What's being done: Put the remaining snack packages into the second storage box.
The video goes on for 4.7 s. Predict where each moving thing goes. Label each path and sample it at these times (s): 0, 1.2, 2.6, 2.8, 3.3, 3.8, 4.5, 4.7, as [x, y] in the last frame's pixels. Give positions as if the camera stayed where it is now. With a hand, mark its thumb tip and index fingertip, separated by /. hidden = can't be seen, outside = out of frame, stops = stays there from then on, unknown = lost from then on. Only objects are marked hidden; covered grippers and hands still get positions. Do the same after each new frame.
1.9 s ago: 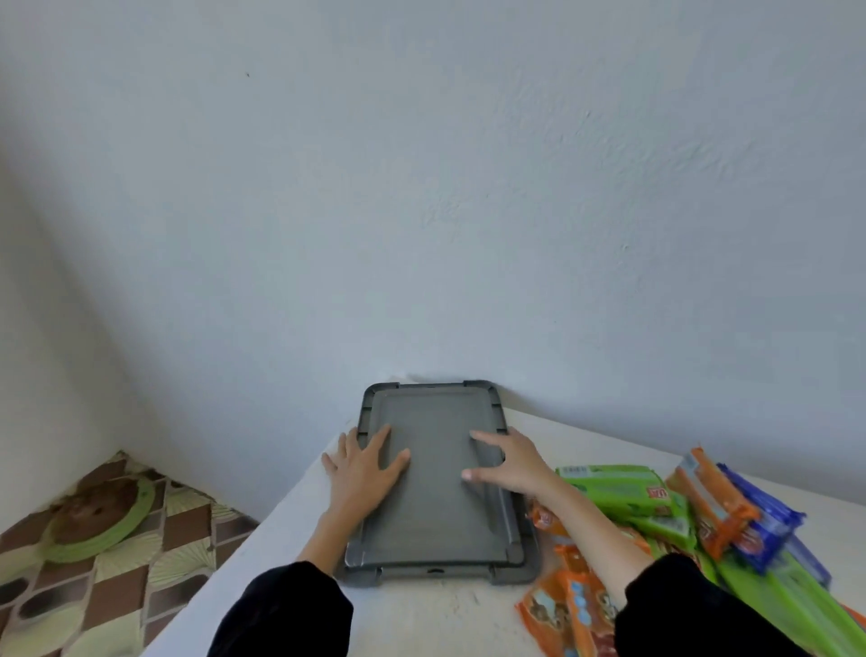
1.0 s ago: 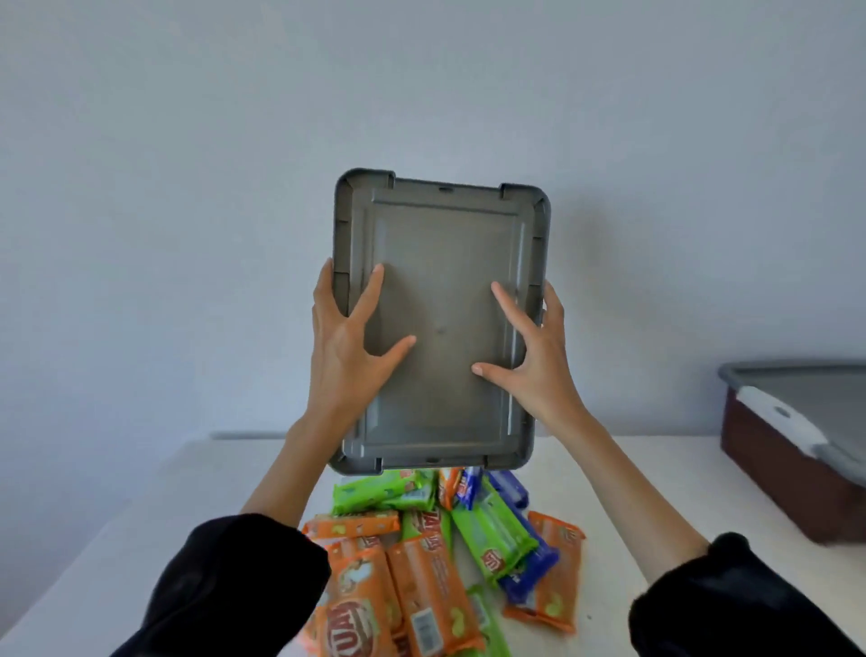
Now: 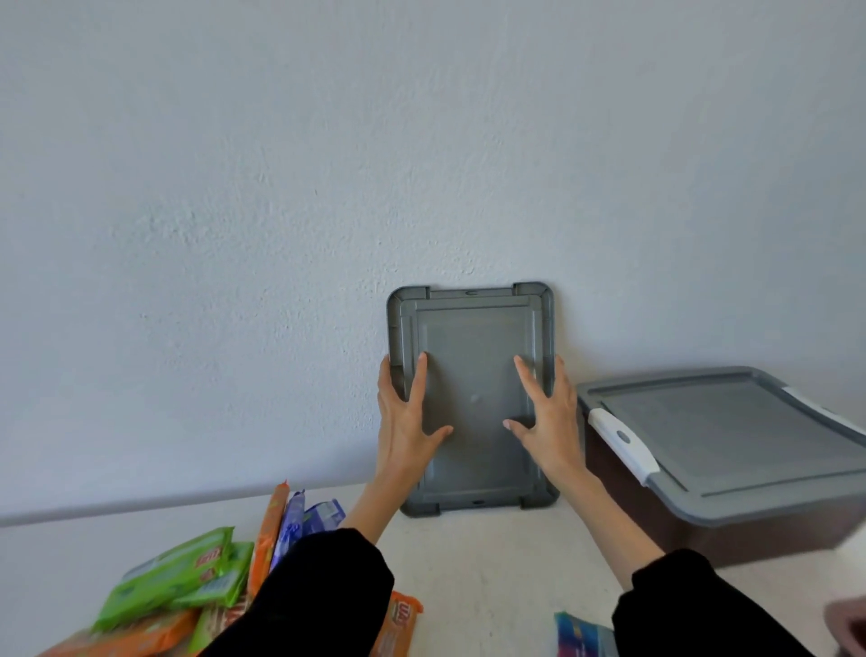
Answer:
orange snack package: [396, 623] outside outside outside outside outside outside outside
multicolored snack package: [586, 637] outside outside outside outside outside outside outside
left hand: [451, 424]/[418, 348] outside/[420, 614] outside outside outside outside outside outside
right hand: [507, 416]/[527, 351] outside/[554, 632] outside outside outside outside outside outside

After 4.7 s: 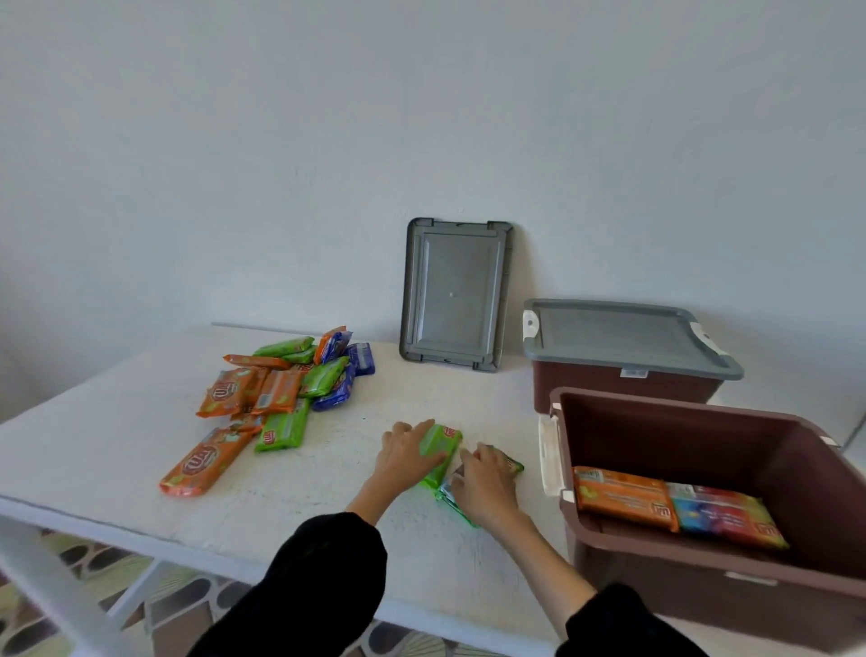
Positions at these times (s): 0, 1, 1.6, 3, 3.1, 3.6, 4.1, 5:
green snack package: [436, 454] [398, 474] [491, 389] [617, 496] stops
multicolored snack package: [479, 484] [479, 509] [625, 386] [736, 525] stops
green snack package: [283, 427] [283, 427] [283, 427] [283, 427] [283, 427] [283, 427] [278, 424] [301, 450]
left hand: [445, 452]/[430, 419] [417, 468]/[413, 435] [528, 394]/[535, 351] [674, 466]/[670, 437] [641, 423]/[641, 405] [283, 374]/[287, 364] [233, 457]/[208, 428] [225, 469]/[228, 434]
right hand: [454, 474]/[459, 452] [461, 516]/[465, 460] [594, 396]/[575, 325] [691, 471]/[664, 436] [653, 436]/[638, 398] [342, 388]/[342, 361] [243, 441]/[272, 401] [275, 464]/[277, 420]

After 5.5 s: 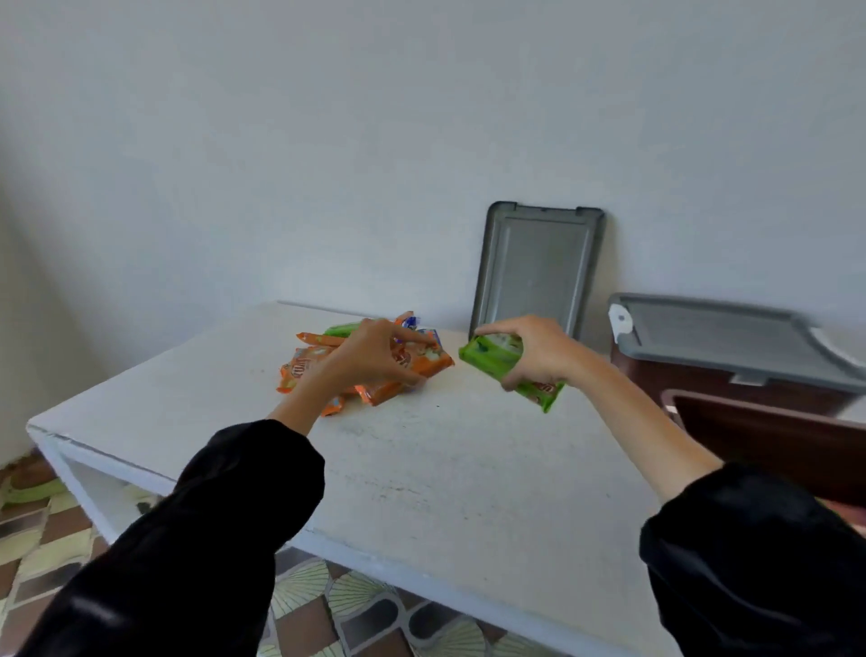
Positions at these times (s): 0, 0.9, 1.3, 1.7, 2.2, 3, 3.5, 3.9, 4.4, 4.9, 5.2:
orange snack package: [406, 370] [770, 483] [752, 503] [748, 497] [741, 500] stops
green snack package: [511, 370] outside [856, 525] outside hidden hidden hidden hidden hidden [863, 535] [863, 535]
orange snack package: [303, 367] [303, 367] [303, 367] [303, 367] [303, 367] [299, 365] [309, 362] [311, 363] [396, 329] [694, 392] [788, 469]
green snack package: [394, 361] [394, 361] [394, 361] [394, 361] [394, 361] [389, 361] [409, 364] [409, 371] [509, 327] [848, 415] outside
left hand: [425, 381]/[436, 341] [786, 512]/[822, 475] [773, 527]/[800, 492] [774, 515]/[792, 473] [540, 327]/[545, 315] [334, 371]/[316, 344] [329, 370]/[318, 343] [327, 373]/[320, 348] [415, 335]/[419, 299] [704, 416]/[737, 368] [781, 495]/[828, 449]
right hand: [498, 386]/[472, 328] outside/[828, 466] outside/[811, 476] outside/[827, 466] [582, 331]/[572, 297] [375, 382]/[373, 355] [405, 390]/[400, 370] [393, 380]/[408, 359] [489, 338]/[482, 297] [823, 440]/[752, 360] outside/[853, 432]

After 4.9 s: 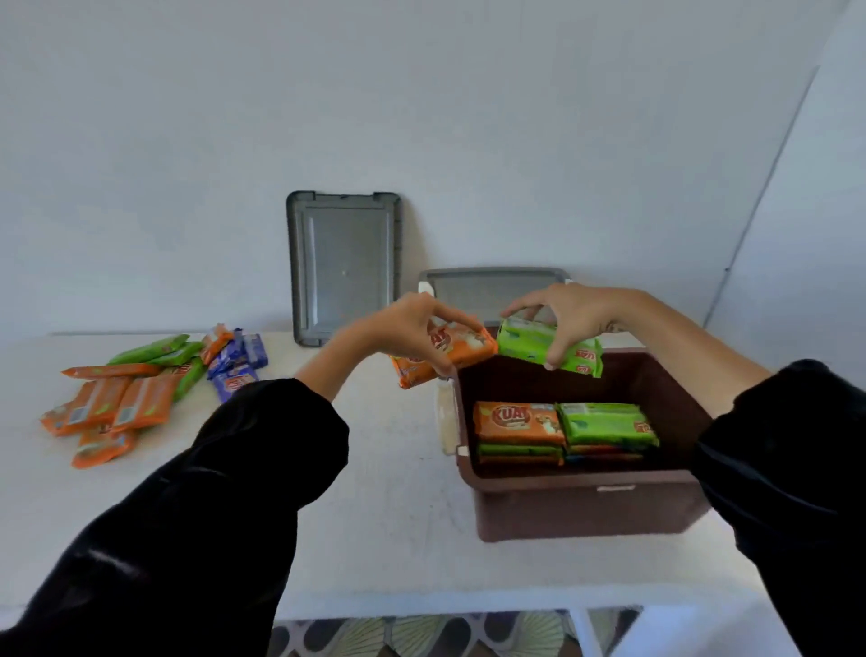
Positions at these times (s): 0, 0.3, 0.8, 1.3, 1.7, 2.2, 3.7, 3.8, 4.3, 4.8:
orange snack package: [445, 352] [524, 398] [522, 417] stops
green snack package: [549, 347] [614, 389] [592, 415] stops
orange snack package: [145, 401] [145, 401] [145, 401] [145, 401] [145, 401] [145, 401] [234, 357] [261, 347] [448, 355] [515, 400]
blue snack package: [235, 383] [235, 383] [235, 383] [235, 383] [235, 383] [235, 383] [321, 318] [351, 311] [552, 337] [618, 393]
left hand: [460, 371]/[484, 324] [527, 421]/[558, 375] [530, 439]/[549, 394] [546, 422]/[553, 384] [378, 318]/[385, 306] [164, 370]/[158, 355] [248, 358]/[250, 318] [278, 345]/[280, 306] [463, 368]/[486, 321] [522, 421]/[549, 377]
right hand: [543, 370]/[500, 315] [628, 417]/[573, 358] [604, 441]/[571, 389] [584, 421]/[562, 381] [414, 326]/[404, 290] [219, 364]/[215, 332] [312, 335]/[296, 298] [339, 326]/[322, 285] [544, 356]/[501, 303] [612, 415]/[568, 363]

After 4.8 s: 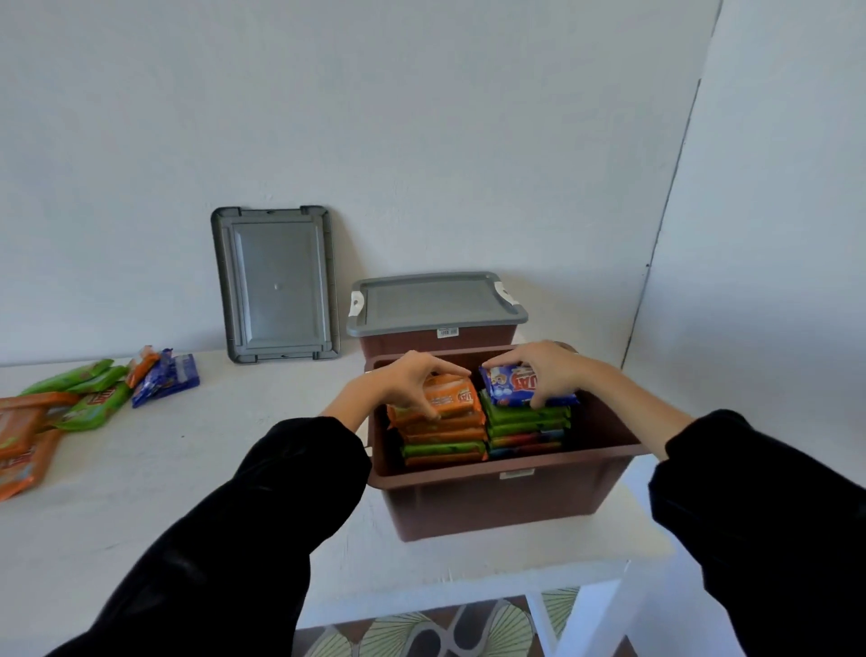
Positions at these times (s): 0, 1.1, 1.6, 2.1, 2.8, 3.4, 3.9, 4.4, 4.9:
orange snack package: [37, 400] [37, 400] [37, 400] [37, 400] [34, 400] [42, 409] outside [3, 413] [9, 424]
orange snack package: [142, 366] [142, 366] [142, 366] [142, 366] [137, 358] [144, 362] [166, 373] stops
left hand: [441, 419]/[468, 375] [403, 352]/[412, 340] [158, 349]/[172, 334] [19, 400]/[29, 387] [79, 395]/[27, 377] [55, 410]/outside [5, 426]/outside [17, 408]/[25, 399] [39, 412]/[45, 402]
right hand: [524, 407]/[485, 360] [435, 358]/[421, 332] [193, 344]/[183, 313] [131, 376]/[117, 350] [115, 377]/[114, 356] [128, 383]/[130, 354] [150, 389]/[141, 349] [164, 381]/[132, 360] [161, 387]/[135, 355]

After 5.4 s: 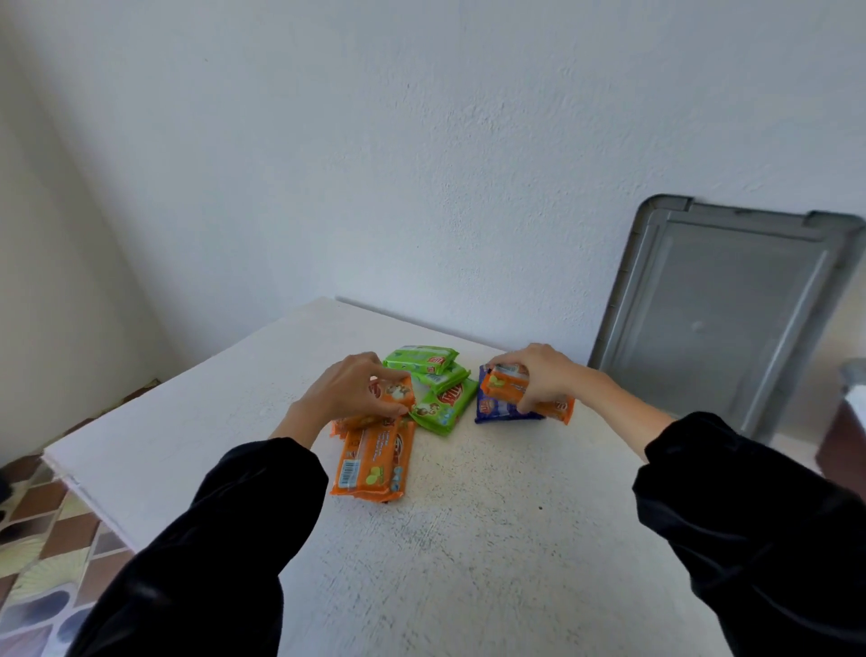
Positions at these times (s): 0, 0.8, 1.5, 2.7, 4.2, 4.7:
orange snack package: [379, 398] [779, 489] outside outside hidden hidden
orange snack package: [526, 392] outside hidden outside hidden hidden
blue snack package: [504, 393] [504, 393] [504, 393] [504, 393] [493, 390] [519, 407]
left hand: [409, 407]/[410, 371] outside unknown
right hand: [516, 411]/[490, 360] outside unknown

